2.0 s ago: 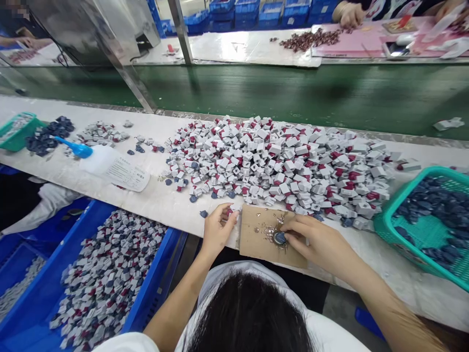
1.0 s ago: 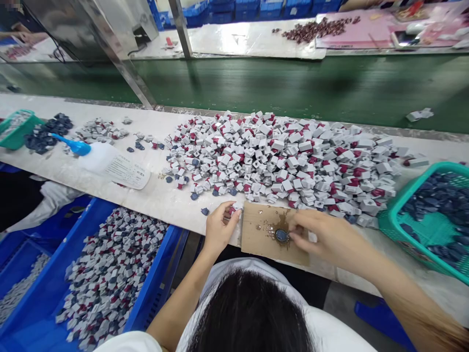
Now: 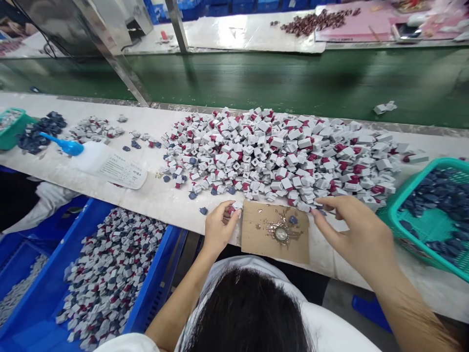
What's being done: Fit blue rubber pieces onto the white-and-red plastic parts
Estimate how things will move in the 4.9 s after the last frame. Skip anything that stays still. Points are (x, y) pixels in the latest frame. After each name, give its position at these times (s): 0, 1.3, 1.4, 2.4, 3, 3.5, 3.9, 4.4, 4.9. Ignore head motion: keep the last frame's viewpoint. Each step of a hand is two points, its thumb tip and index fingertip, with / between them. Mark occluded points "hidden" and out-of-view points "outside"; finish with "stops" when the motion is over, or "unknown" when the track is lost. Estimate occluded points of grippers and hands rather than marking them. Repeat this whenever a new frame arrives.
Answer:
white-and-red plastic part: (233, 208) (219, 204) (219, 204) (222, 200) (226, 203) (235, 218) (245, 223) (248, 229) (255, 236)
blue rubber piece: (320, 208) (340, 101) (341, 96) hidden hidden hidden hidden hidden hidden
blue rubber piece: hidden hidden hidden hidden hidden hidden (280, 235) (275, 234) (266, 242)
left hand: (239, 211)/(235, 204) (224, 206)/(217, 202) (224, 206)/(217, 202) (227, 203)/(218, 197) (229, 209)/(224, 201) (237, 223)/(233, 213) (247, 230)/(243, 218) (254, 238)/(242, 223) (262, 248)/(255, 230)
right hand: (312, 213)/(310, 207) (334, 95)/(337, 92) (332, 102)/(335, 100) (429, 195)/(430, 189) (428, 209)/(445, 206) (295, 237)/(292, 238) (283, 238)/(282, 238) (278, 239)/(276, 232) (267, 246)/(267, 247)

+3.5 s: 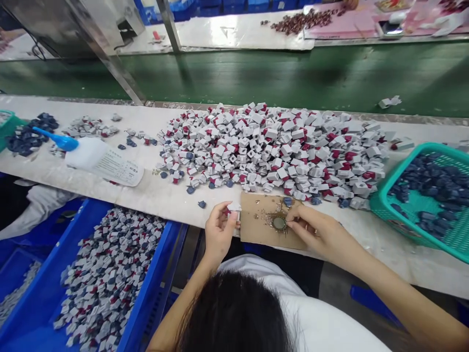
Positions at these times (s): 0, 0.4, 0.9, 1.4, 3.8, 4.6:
white-and-red plastic part: (234, 208) (243, 213) (246, 217) (253, 223) hidden hidden
blue rubber piece: hidden (278, 224) (273, 219) (264, 226) hidden hidden
white-and-red plastic part: (390, 102) (390, 102) (390, 102) (390, 102) (345, 51) (242, 216)
left hand: (236, 212)/(232, 205) (245, 219)/(241, 208) (252, 225)/(240, 212) (261, 233)/(253, 218) (314, 76)/(307, 75) (243, 219)/(239, 216)
right hand: (292, 223)/(290, 225) (280, 226)/(280, 227) (276, 224)/(273, 218) (265, 231)/(265, 232) (436, 195)/(419, 185) (284, 225)/(284, 230)

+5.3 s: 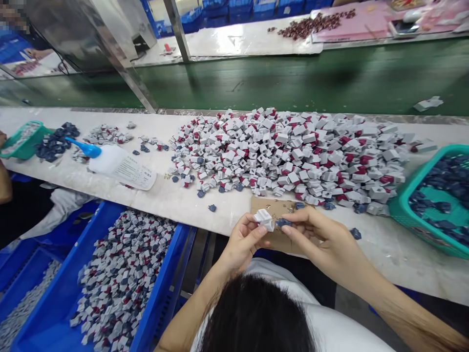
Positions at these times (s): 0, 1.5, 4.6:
white-and-red plastic part: (264, 219) (290, 253) hidden
blue rubber piece: (283, 223) (298, 265) hidden
white-and-red plastic part: (428, 103) (428, 103) (280, 93)
left hand: (270, 228)/(261, 224) (283, 240)/(290, 252) (331, 72)/(326, 73)
right hand: (289, 228)/(286, 225) (285, 200)/(268, 214) (381, 228)/(357, 222)

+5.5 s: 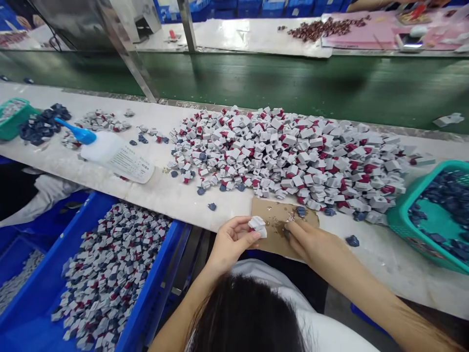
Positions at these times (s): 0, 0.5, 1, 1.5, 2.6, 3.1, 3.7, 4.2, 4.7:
white-and-red plastic part: (257, 226) (265, 234) (274, 240) (285, 250) hidden hidden hidden hidden hidden
blue rubber piece: (287, 230) (288, 238) (286, 244) (290, 264) hidden hidden hidden hidden hidden
white-and-red plastic part: (449, 119) (449, 119) (449, 119) (449, 119) (449, 119) (449, 119) (336, 106) (242, 188) (249, 217)
blue rubber piece: hidden hidden hidden hidden hidden hidden (462, 236) (294, 233) (289, 230)
left hand: (263, 234)/(254, 221) (272, 245)/(262, 228) (283, 253)/(270, 236) (289, 254)/(279, 244) (157, 236)/(131, 225) (364, 88)/(365, 72) (374, 100)/(368, 97) (275, 196)/(262, 190) (267, 226)/(253, 215)
right hand: (298, 235)/(295, 240) (289, 248)/(287, 239) (286, 251)/(284, 249) (303, 213)/(283, 212) (433, 209)/(434, 209) (458, 211)/(459, 213) outside/(440, 227) (300, 241)/(297, 244) (296, 236)/(295, 240)

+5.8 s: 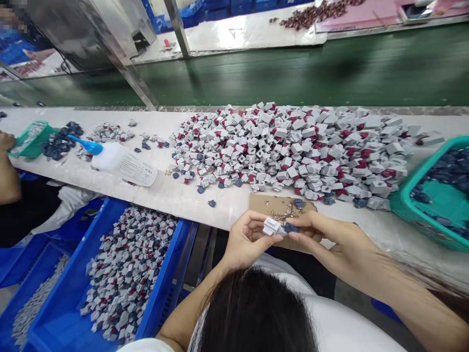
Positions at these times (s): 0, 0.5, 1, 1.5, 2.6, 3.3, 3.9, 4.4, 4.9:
white-and-red plastic part: (273, 227) (271, 232) (271, 234) (300, 254) (215, 214) (278, 228) hidden hidden hidden
blue rubber piece: (290, 228) (285, 231) (286, 240) hidden (220, 209) hidden hidden hidden hidden
blue rubber piece: hidden hidden hidden hidden hidden hidden hidden (437, 184) (355, 216)
left hand: (284, 237)/(270, 223) (281, 240)/(269, 226) (282, 244)/(274, 238) unknown
right hand: (292, 232)/(287, 233) (286, 233)/(280, 236) (285, 191)/(264, 202) (314, 202)/(279, 228) (366, 174)/(345, 178) (270, 185)/(250, 216) (432, 190)/(443, 187) (421, 189)/(417, 185) (355, 219)/(344, 218)

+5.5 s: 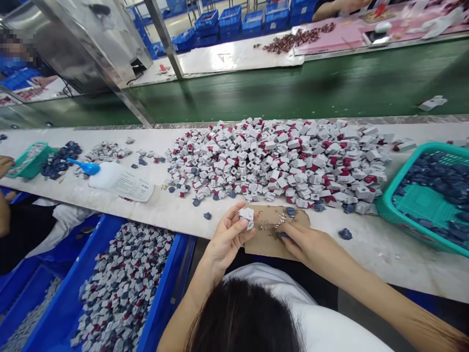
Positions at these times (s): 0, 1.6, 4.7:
white-and-red plastic part: (246, 217) (267, 233) hidden
left hand: (250, 220)/(244, 205) (277, 243)/(269, 233) unknown
right hand: (286, 236)/(284, 239) (280, 238)/(276, 239) outside

